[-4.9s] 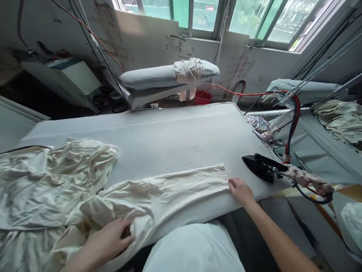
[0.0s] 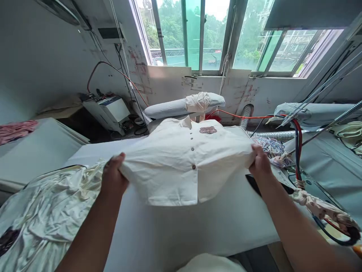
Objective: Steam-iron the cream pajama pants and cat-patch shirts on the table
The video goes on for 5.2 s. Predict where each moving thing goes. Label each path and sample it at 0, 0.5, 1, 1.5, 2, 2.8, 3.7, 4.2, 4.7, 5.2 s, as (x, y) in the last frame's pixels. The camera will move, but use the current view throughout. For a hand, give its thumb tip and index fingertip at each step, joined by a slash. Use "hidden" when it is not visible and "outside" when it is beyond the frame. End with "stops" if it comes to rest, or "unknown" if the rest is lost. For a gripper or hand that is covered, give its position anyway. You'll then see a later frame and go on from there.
black steam iron: (265, 187) (265, 187) (265, 187) (265, 187) (265, 187) hidden (266, 225) (190, 253) (139, 251) (236, 261)
cream cat-patch pajama shirt: (189, 159) (189, 181) (188, 181) (189, 182) (190, 181) (194, 185) (195, 187) (189, 186) stops
left hand: (127, 155)/(124, 157) (144, 239)/(135, 244) (177, 251)/(178, 249) (190, 242)/(192, 235) (195, 234)/(194, 231) (195, 234)/(196, 233) (175, 249)/(177, 247) (131, 249)/(133, 248) (128, 241)/(130, 239) (142, 231)/(140, 239)
right hand: (253, 145)/(250, 146) (244, 216)/(254, 223) (219, 249)/(217, 248) (204, 239)/(201, 237) (229, 217)/(227, 218) unknown

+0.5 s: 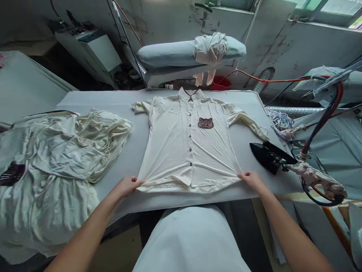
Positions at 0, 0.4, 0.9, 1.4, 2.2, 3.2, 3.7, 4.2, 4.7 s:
black steam iron: (268, 156) (268, 156) (268, 156) (268, 156) hidden (260, 185) (187, 199) (140, 193) (227, 207)
cream cat-patch pajama shirt: (189, 142) (189, 142) (190, 143) (190, 142) (195, 146) (195, 148) (189, 147) stops
left hand: (145, 185)/(136, 188) (175, 196)/(176, 195) (187, 191)/(189, 186) (192, 185)/(191, 183) (192, 185)/(193, 185) (173, 194)/(175, 193) (133, 191)/(135, 191) (130, 185)/(131, 184) (142, 179)/(140, 185)
right hand: (238, 176)/(245, 182) (212, 198)/(210, 196) (199, 190)/(197, 188) (224, 176)/(222, 177) unknown

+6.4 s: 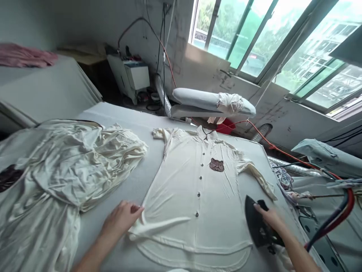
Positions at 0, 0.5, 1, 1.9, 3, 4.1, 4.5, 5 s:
black steam iron: (260, 223) (283, 218) stops
cream cat-patch pajama shirt: (199, 189) (197, 210) (195, 242) (182, 227) (219, 229) (195, 238) (193, 240) (193, 234)

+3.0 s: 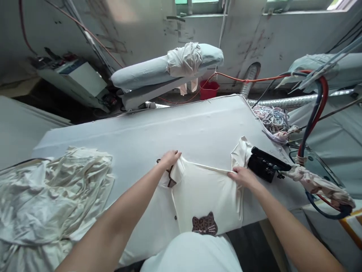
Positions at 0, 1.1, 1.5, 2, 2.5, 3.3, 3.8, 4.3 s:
black steam iron: (266, 164) (266, 164) (266, 164) (266, 164) (266, 164) (266, 164) (265, 164) (247, 180)
cream cat-patch pajama shirt: (201, 200) (174, 219) (174, 221) (173, 216) (171, 212) (177, 212) (180, 211) (174, 215)
left hand: (183, 153)/(180, 158) (143, 186)/(145, 184) (156, 190)/(160, 188) (162, 185)/(163, 179) (152, 171)/(151, 177) (187, 158)/(183, 169) (185, 159)/(183, 170) (172, 203)/(176, 197)
right hand: (226, 172)/(229, 175) (194, 171)/(192, 171) (188, 177)/(188, 179) (182, 179)/(177, 171) (157, 176)/(159, 177) (179, 204)/(178, 203) (252, 157)/(255, 149) (228, 183)/(235, 183)

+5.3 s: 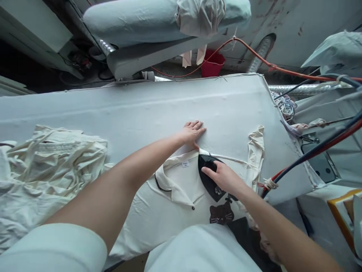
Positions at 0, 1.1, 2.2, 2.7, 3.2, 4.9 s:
black steam iron: (215, 177) (194, 184) hidden (139, 188) (163, 184) (306, 180)
cream cat-patch pajama shirt: (191, 204) (177, 210) (170, 210) (159, 216) (176, 210) (193, 204)
left hand: (198, 148)/(206, 129) (162, 174)/(165, 169) (120, 197)/(110, 208) (93, 217)/(92, 227) (145, 169)/(146, 170) (183, 258)/(186, 267)
right hand: (203, 165)/(209, 169) (172, 199)/(186, 196) unknown

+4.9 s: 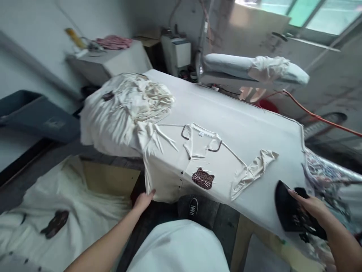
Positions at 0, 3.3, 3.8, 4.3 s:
black steam iron: (295, 209) hidden (291, 200) (291, 200)
cream cat-patch pajama shirt: (187, 166) hidden hidden (172, 136)

